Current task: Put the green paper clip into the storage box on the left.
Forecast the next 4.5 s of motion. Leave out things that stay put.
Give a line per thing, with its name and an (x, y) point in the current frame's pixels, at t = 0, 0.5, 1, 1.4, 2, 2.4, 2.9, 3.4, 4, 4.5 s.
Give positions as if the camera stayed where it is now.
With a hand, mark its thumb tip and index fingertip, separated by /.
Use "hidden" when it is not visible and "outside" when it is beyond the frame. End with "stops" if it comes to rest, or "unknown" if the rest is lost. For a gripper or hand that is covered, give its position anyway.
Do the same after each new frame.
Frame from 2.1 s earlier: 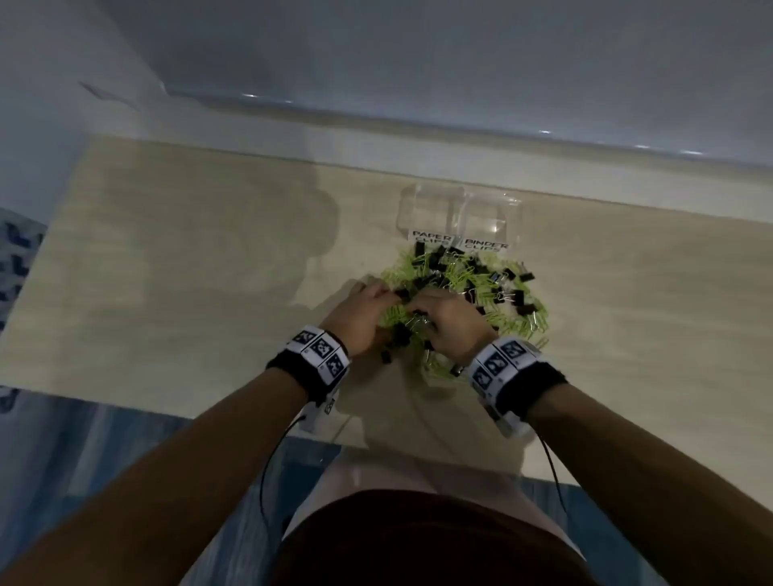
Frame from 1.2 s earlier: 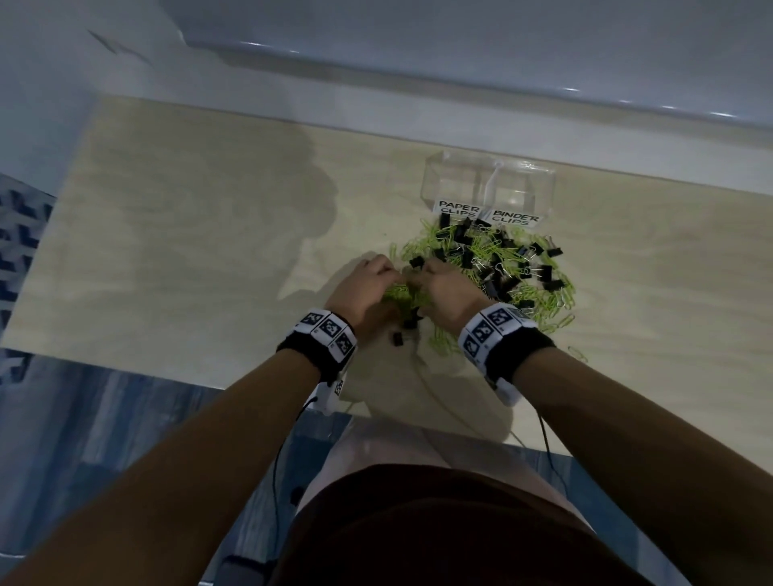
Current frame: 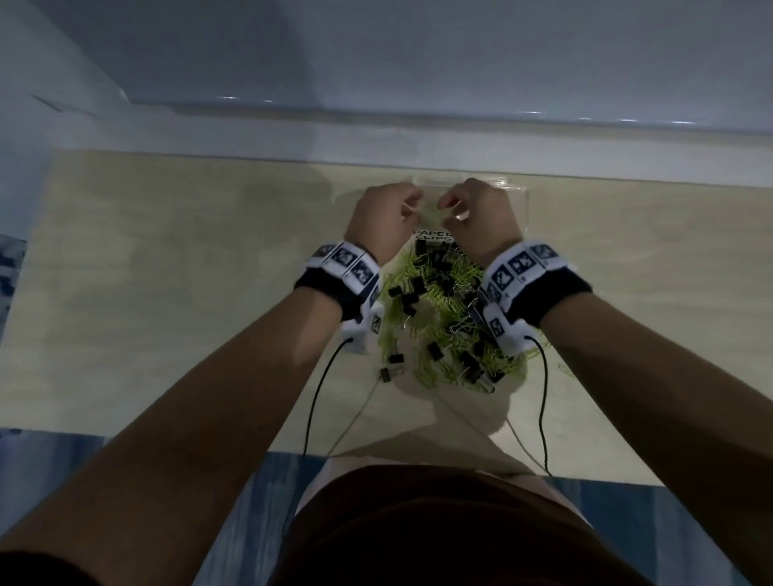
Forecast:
small black binder clip: hidden (395, 298) (395, 298) (395, 298) (395, 298) (395, 298) (401, 294) (398, 292) (351, 292) (351, 292)
left hand: (419, 213)/(422, 196) (383, 331)/(389, 316) (376, 346)/(377, 322) (393, 336)/(389, 327) (400, 295)/(399, 296) (429, 227)/(419, 220) (392, 300)/(397, 294) (401, 294)/(391, 287) (395, 379)/(385, 374) (372, 299)/(382, 270)
right hand: (450, 219)/(440, 211) (442, 318)/(431, 312) (411, 333)/(382, 306) (435, 323)/(408, 310) (451, 211)/(450, 208) (448, 296)/(444, 292) (440, 349)/(431, 345) (475, 300)/(461, 291) (446, 345)/(427, 340) (415, 371)/(412, 364)

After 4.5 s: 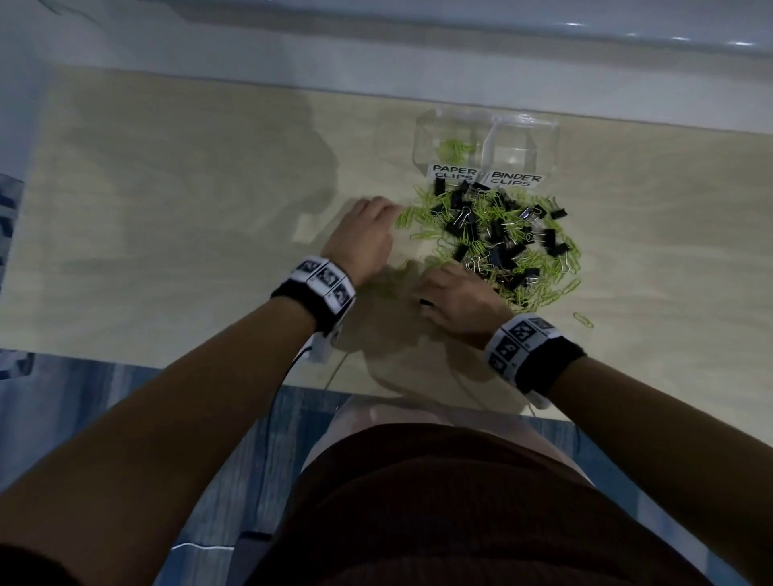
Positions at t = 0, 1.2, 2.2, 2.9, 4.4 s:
large black binder clip: hidden hidden (475, 159) (459, 171) (359, 213)
bunch of green paper clips: hidden (407, 255) (473, 118) (473, 116) hidden
left hand: (386, 237)/(398, 209) (410, 288)/(405, 247) (447, 141)/(445, 142) (454, 176)/(444, 148) (437, 259)/(433, 249)
right hand: (427, 311)/(424, 306) (431, 272)/(409, 232) (469, 124)/(474, 118) (462, 130)/(471, 123) (459, 261)/(456, 256)

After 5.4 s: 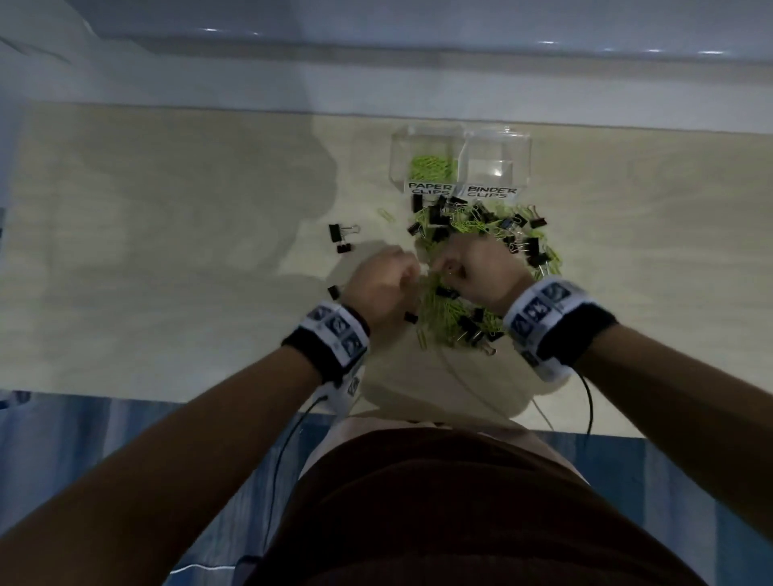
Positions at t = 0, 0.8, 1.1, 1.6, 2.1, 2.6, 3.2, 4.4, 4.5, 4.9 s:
small black binder clip: hidden (333, 289) (339, 285) (348, 278) stops
left hand: (416, 284)/(416, 280) (337, 296)/(335, 283) (352, 308)/(359, 296) (445, 344)/(407, 295) (412, 290)/(410, 286) (410, 190)/(412, 191) (401, 320)/(405, 282) (426, 196)/(419, 196) (432, 162)/(425, 158) (435, 245)/(439, 240)
right hand: (446, 274)/(434, 269) (401, 343)/(386, 327) (436, 299)/(407, 280) (443, 339)/(424, 267) (448, 285)/(432, 284) (448, 167)/(447, 160) (450, 288)/(418, 283) (456, 203)/(459, 200) (458, 164)/(464, 164) (466, 229)/(451, 234)

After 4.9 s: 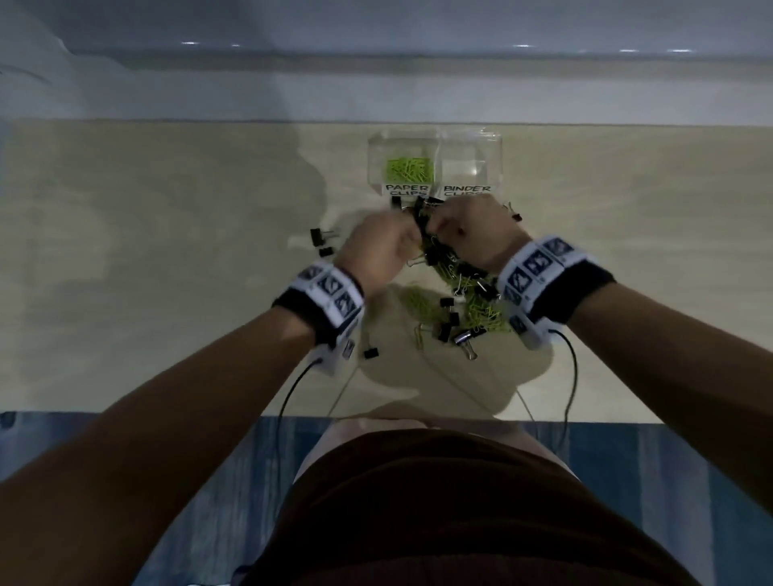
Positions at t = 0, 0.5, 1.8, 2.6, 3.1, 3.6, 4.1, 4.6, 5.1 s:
left hand: (414, 245)/(418, 239) (446, 344)/(436, 337) (444, 309)/(441, 303) (444, 350)/(441, 302) (445, 301)/(439, 291) (419, 296)/(425, 296) (403, 158)/(404, 158) (370, 272)/(374, 269) (454, 296)/(449, 284)
right hand: (444, 228)/(429, 233) (462, 332)/(453, 320) (554, 309)/(552, 301) (539, 330)/(531, 307) (505, 305)/(503, 294) (518, 299)/(516, 297) (442, 166)/(447, 158) (460, 211)/(454, 205) (495, 310)/(504, 307)

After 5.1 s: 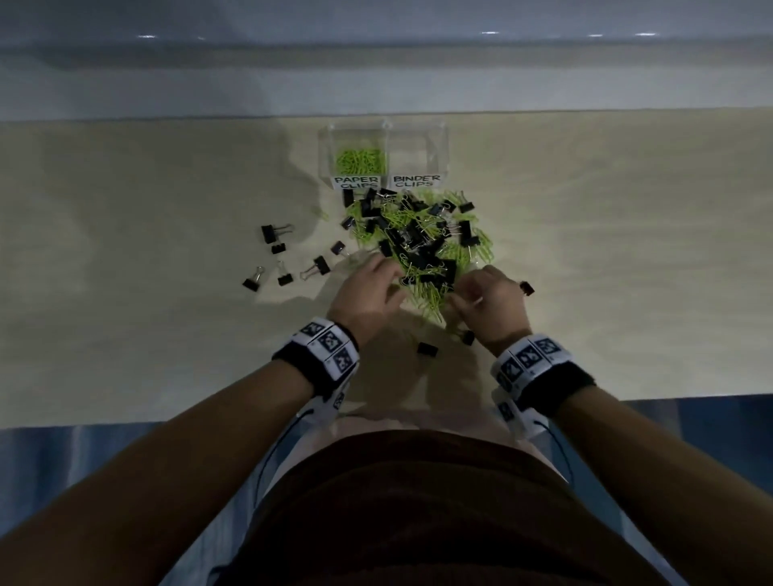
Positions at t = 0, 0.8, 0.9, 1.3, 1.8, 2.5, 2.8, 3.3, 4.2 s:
black binder clip: (385, 248) (333, 253) (319, 253) (316, 247) stops
black binder clip: hidden hidden hidden (428, 277) (493, 268) (502, 271) stops
small black binder clip: hidden hidden hidden hidden (469, 286) (460, 290) (503, 280) hidden hidden
left hand: (407, 287)/(403, 275) (325, 259)/(321, 255) (314, 261)/(310, 250) (397, 288)/(408, 269) (394, 275)/(384, 264) (388, 278)/(388, 263) (339, 261)/(331, 245) (430, 273)/(422, 257) (379, 295)/(374, 256)
right hand: (450, 299)/(458, 295) (470, 276)/(473, 276) (474, 278)/(475, 276) (434, 286)/(426, 266) (487, 272)/(489, 266) (457, 298)/(449, 287) (499, 288)/(501, 276) (463, 290)/(463, 287) (412, 300)/(417, 276)

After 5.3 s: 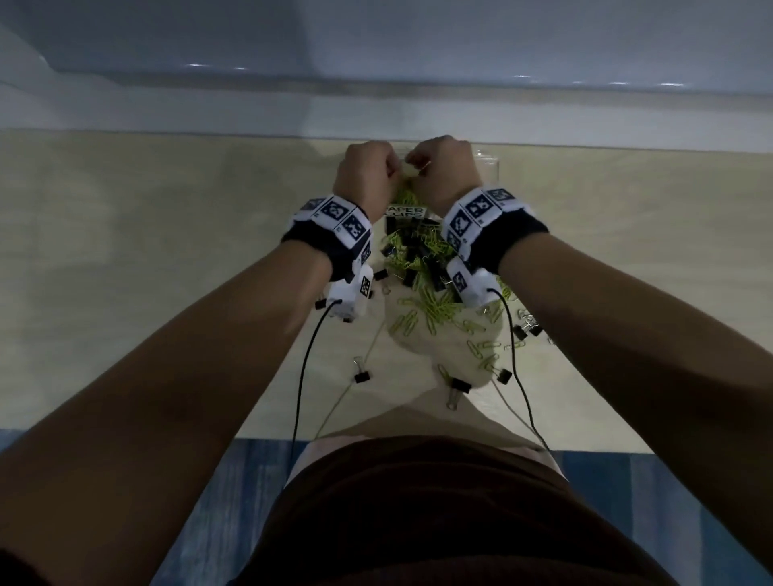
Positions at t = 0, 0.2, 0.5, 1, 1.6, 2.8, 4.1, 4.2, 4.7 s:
black binder clip: hidden hidden hidden hidden hidden hidden (552, 282) (564, 280) (575, 274)
left hand: (396, 170)/(399, 171) (408, 220)/(409, 214) (398, 311)/(424, 288) (419, 329)/(418, 314) (413, 278)/(403, 282) (452, 327)/(455, 308) (466, 309)/(457, 299) (451, 298)/(438, 289) (448, 349)/(448, 295)
right hand: (412, 176)/(407, 162) (434, 230)/(424, 229) (447, 334)/(433, 320) (437, 349)/(439, 316) (455, 307)/(448, 305) (527, 296)/(515, 270) (530, 290)/(542, 276) (543, 295)/(555, 274) (475, 330)/(475, 288)

